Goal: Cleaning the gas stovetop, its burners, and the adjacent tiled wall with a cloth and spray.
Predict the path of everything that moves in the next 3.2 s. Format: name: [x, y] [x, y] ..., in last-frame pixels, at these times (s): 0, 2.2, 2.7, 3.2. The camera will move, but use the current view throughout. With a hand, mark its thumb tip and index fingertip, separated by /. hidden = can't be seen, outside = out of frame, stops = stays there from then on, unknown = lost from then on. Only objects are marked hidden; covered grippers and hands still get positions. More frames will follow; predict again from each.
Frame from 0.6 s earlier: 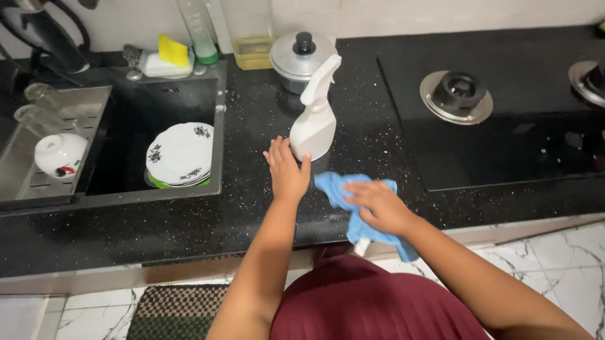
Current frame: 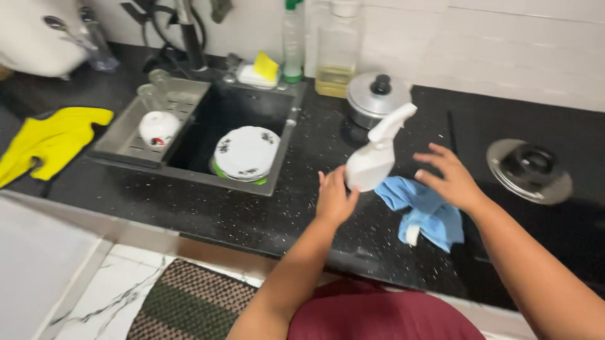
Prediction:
white spray bottle: [373, 159] [433, 77] stops
blue cloth: [423, 212] [423, 212] [407, 192] [362, 276]
left hand: [358, 187]/[344, 165] [361, 200]/[363, 189] [350, 196]/[354, 180] [352, 277]/[343, 245]
right hand: [420, 179]/[415, 162] [433, 148]/[422, 128] [412, 221]/[405, 199] [367, 253]/[357, 255]

